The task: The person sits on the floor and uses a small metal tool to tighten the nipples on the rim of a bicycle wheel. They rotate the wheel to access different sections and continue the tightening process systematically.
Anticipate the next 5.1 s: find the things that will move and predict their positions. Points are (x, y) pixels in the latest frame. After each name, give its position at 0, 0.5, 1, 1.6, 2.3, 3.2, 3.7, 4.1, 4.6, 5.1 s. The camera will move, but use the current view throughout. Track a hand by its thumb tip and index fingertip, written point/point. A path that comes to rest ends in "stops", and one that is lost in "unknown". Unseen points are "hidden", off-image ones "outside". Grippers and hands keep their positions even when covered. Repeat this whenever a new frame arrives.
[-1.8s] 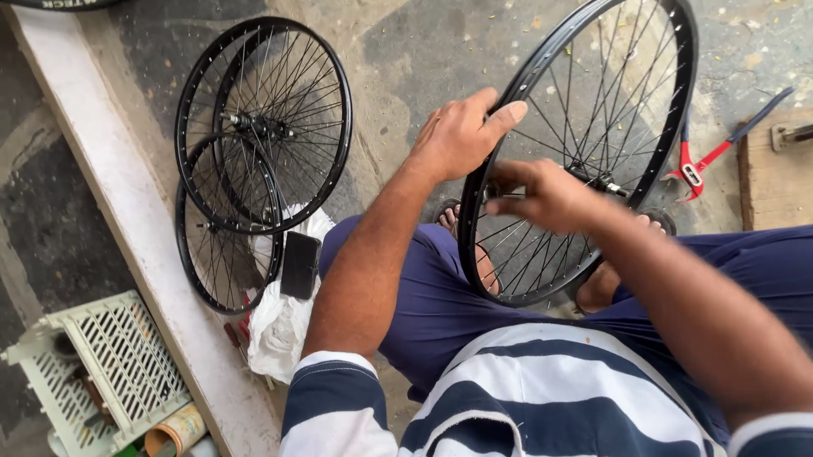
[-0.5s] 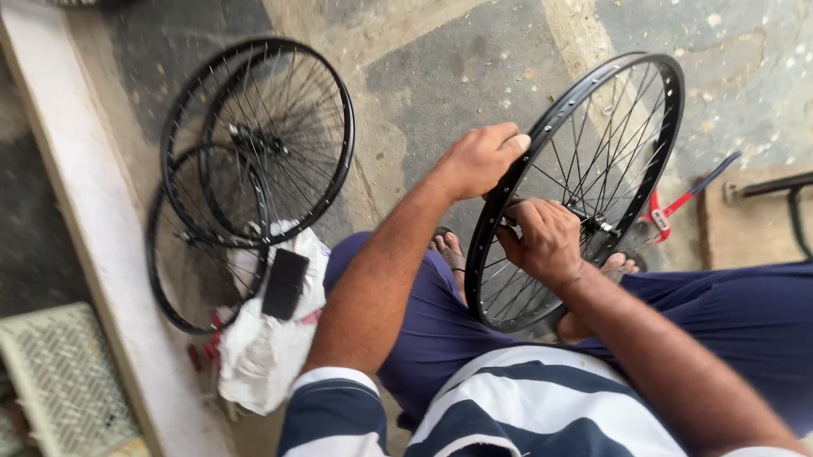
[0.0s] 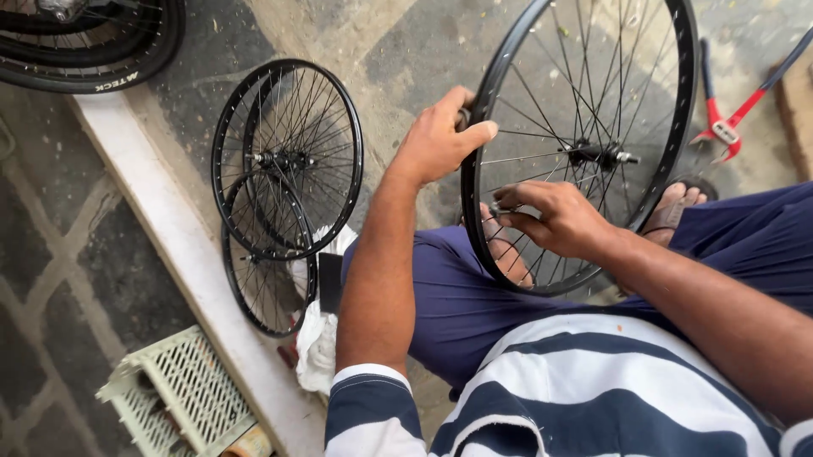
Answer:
black spoked bicycle wheel: (579, 140) (600, 137) (594, 141) (572, 114) (597, 118) (568, 110) (575, 122) (580, 120) (575, 129) (577, 115)
small metal spoke wrench: (498, 209) (490, 160) (486, 162) (482, 165) (630, 155) (617, 160) (614, 177) (615, 165) (617, 176) (614, 169)
left hand: (493, 127)/(478, 113) (500, 94)/(474, 121) (502, 95)/(481, 101) (496, 84)/(473, 96) (586, 236)/(567, 185) (558, 131)/(595, 116) (569, 138)/(602, 141) (555, 157)/(586, 133) (549, 155)/(580, 137) (559, 140)/(600, 132)
right hand: (501, 223)/(503, 206) (491, 148)/(487, 143) (483, 165)/(495, 161) (490, 171)/(476, 151) (576, 140)/(606, 137) (573, 170)/(569, 127) (580, 193)/(561, 131) (559, 164)/(595, 158) (577, 188)/(573, 144) (588, 187)/(567, 125)

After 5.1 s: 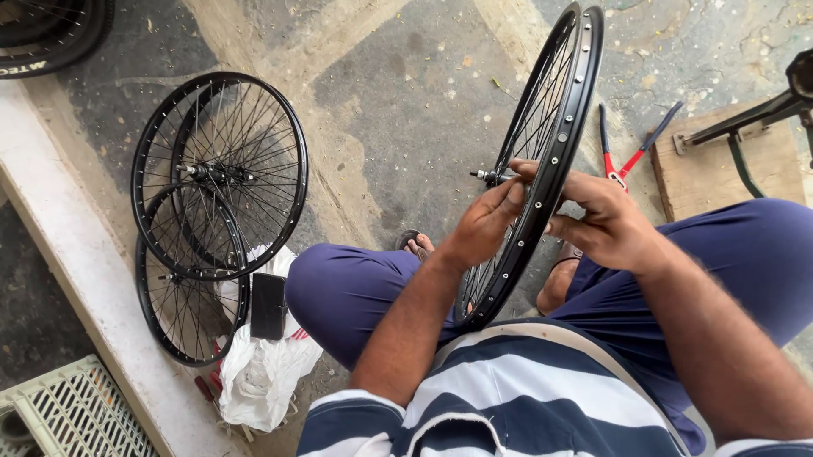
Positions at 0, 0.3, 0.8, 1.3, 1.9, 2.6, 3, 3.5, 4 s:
black spoked bicycle wheel: (532, 168) (534, 164) (526, 163) (530, 152) (533, 148) (538, 146) (537, 148) (526, 152) (514, 153)
small metal spoke wrench: (567, 212) (567, 204) (559, 200) (550, 196) (538, 207) hidden hidden hidden (546, 164)
left hand: (516, 188)/(547, 184) (516, 185)/(536, 187) (517, 180)/(540, 194) (493, 258)/(494, 190) (517, 263)/(504, 182) (520, 263)/(486, 179) (519, 264)/(483, 182) (542, 215)/(483, 125) (501, 275)/(476, 207)
right hand: (545, 226)/(529, 174) (518, 194)/(553, 194) (536, 224)/(527, 171) (515, 197)/(534, 162) (531, 225)/(543, 195) (537, 219)/(517, 181) (525, 202)/(524, 186) (541, 194)/(523, 187) (559, 176)/(555, 159)

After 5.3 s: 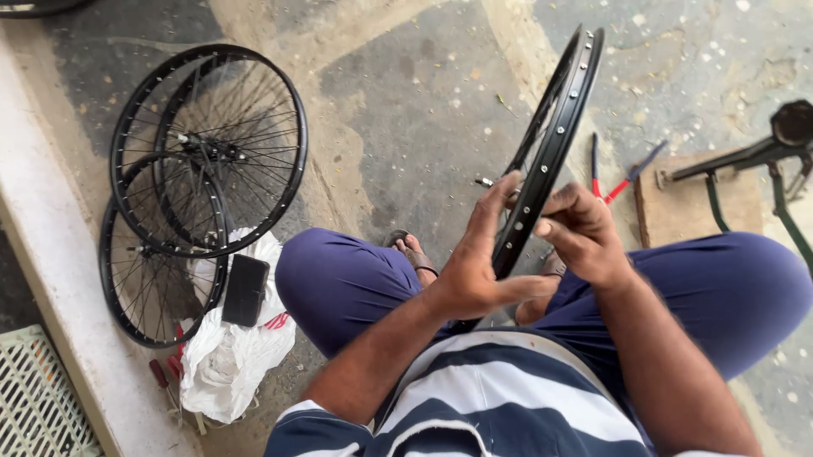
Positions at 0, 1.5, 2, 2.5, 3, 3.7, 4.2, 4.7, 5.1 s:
black spoked bicycle wheel: (539, 171) (545, 171) (553, 176) (550, 179) (545, 175) (555, 167) (556, 162) (549, 156) (548, 152)
small metal spoke wrench: hidden (566, 220) (571, 224) (567, 234) (562, 244) (557, 255) (555, 241) (553, 225) (552, 212)
left hand: (528, 271)/(501, 185) (513, 216)/(539, 200) (522, 212)/(542, 204) (525, 212)/(552, 214) (563, 221)/(534, 131) (538, 275)/(533, 191) (513, 289)/(515, 212) (509, 286)/(506, 204) (540, 270)/(507, 177)
right hand: (539, 228)/(540, 214) (523, 218)/(537, 203) (536, 207)/(565, 215) (546, 245)/(535, 195) (537, 235)/(544, 201) (539, 254)/(539, 245) (558, 204)/(547, 190) (537, 202)/(524, 197) (521, 185)/(535, 187)

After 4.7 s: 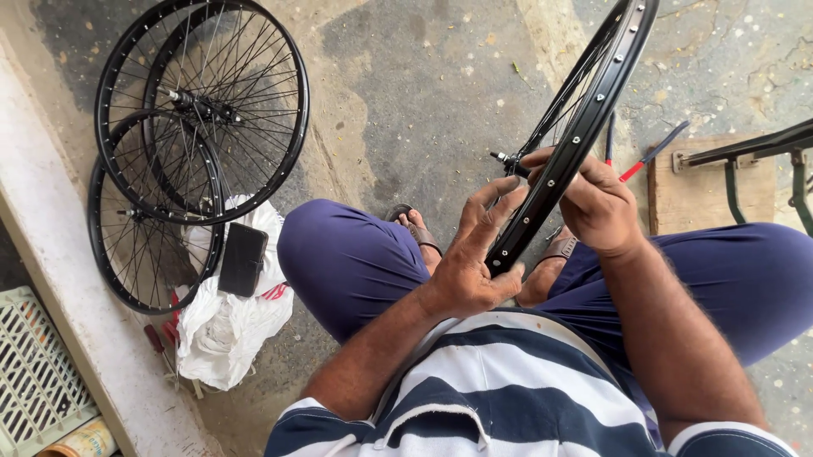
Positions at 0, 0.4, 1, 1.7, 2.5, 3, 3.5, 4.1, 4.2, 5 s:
small metal spoke wrench: (568, 210) (568, 197) (573, 199) hidden hidden (568, 185) (568, 190) stops
left hand: (518, 271)/(523, 187) (553, 257)/(527, 158) (550, 257)/(532, 170) (544, 258)/(521, 174) (540, 257)/(515, 172) (545, 260)/(519, 173) (544, 262)/(510, 171) (544, 261)/(507, 170) (543, 257)/(506, 168) (551, 256)/(507, 154)
right hand: (552, 186)/(539, 179) (537, 166)/(553, 170) (540, 181)/(563, 172) (551, 213)/(517, 182) (550, 187)/(519, 160) (529, 164)/(551, 164) (552, 188)/(532, 156) (524, 185)/(545, 182) (543, 189)/(538, 171) (539, 186)/(551, 178)

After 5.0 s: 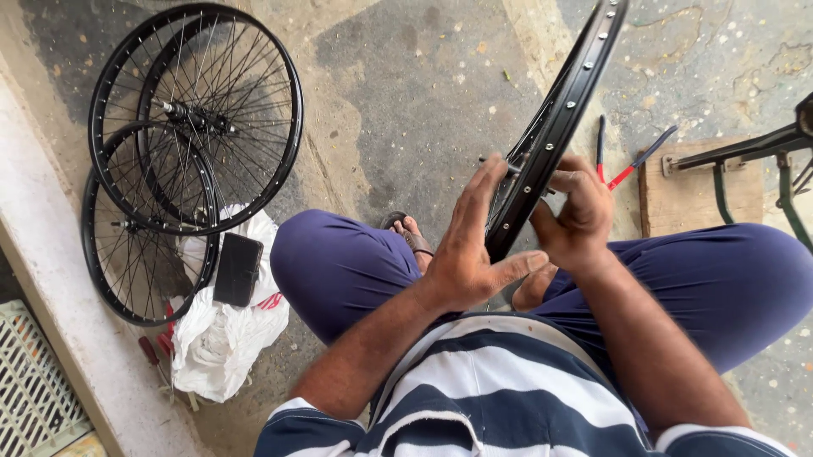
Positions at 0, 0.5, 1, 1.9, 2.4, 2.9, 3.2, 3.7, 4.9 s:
small metal spoke wrench: (554, 197) (551, 180) (549, 189) (546, 204) (547, 207) (548, 210) (548, 210) (548, 211) hidden
left hand: (541, 258)/(496, 160) (512, 250)/(502, 160) (508, 262)/(495, 183) (507, 265)/(481, 175) (496, 258)/(477, 171) (512, 267)/(479, 180) (506, 264)/(476, 180) (508, 267)/(478, 182) (501, 269)/(479, 187)
right hand: (528, 190)/(541, 183) (558, 195)/(562, 181) (533, 219)/(522, 179) (510, 190)/(519, 173) (504, 194)/(498, 166) (510, 192)/(533, 190) (535, 200)/(506, 171) (510, 197)/(536, 192) (517, 205)/(520, 184)

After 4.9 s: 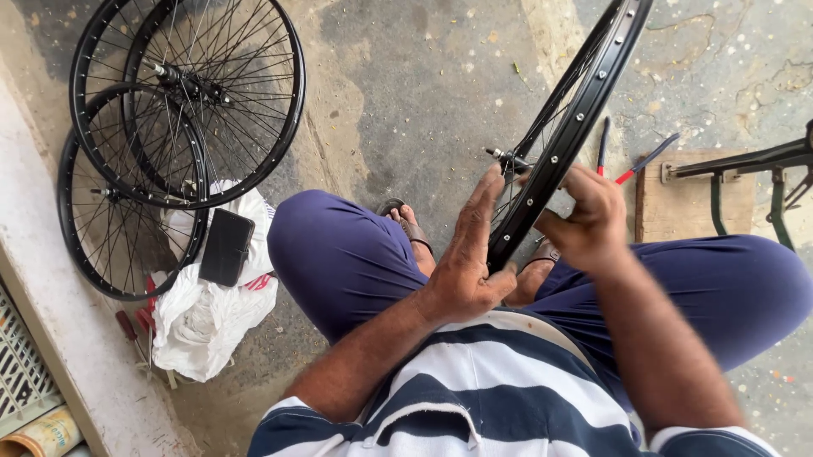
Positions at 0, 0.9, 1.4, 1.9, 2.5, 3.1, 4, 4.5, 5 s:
left hand: (507, 267)/(492, 183) (513, 248)/(516, 161) (518, 255)/(494, 151) (517, 252)/(485, 160) (517, 264)/(496, 167) (524, 260)/(494, 165) (518, 259)/(495, 168) (516, 258)/(489, 165) (543, 237)/(508, 133)
right hand: (525, 203)/(529, 182) (553, 193)/(551, 178) (531, 201)/(549, 184) (540, 204)/(527, 172) (546, 200)/(547, 171) (527, 169)/(553, 171) (531, 202)/(521, 175) (547, 206)/(531, 184) (556, 203)/(540, 175)

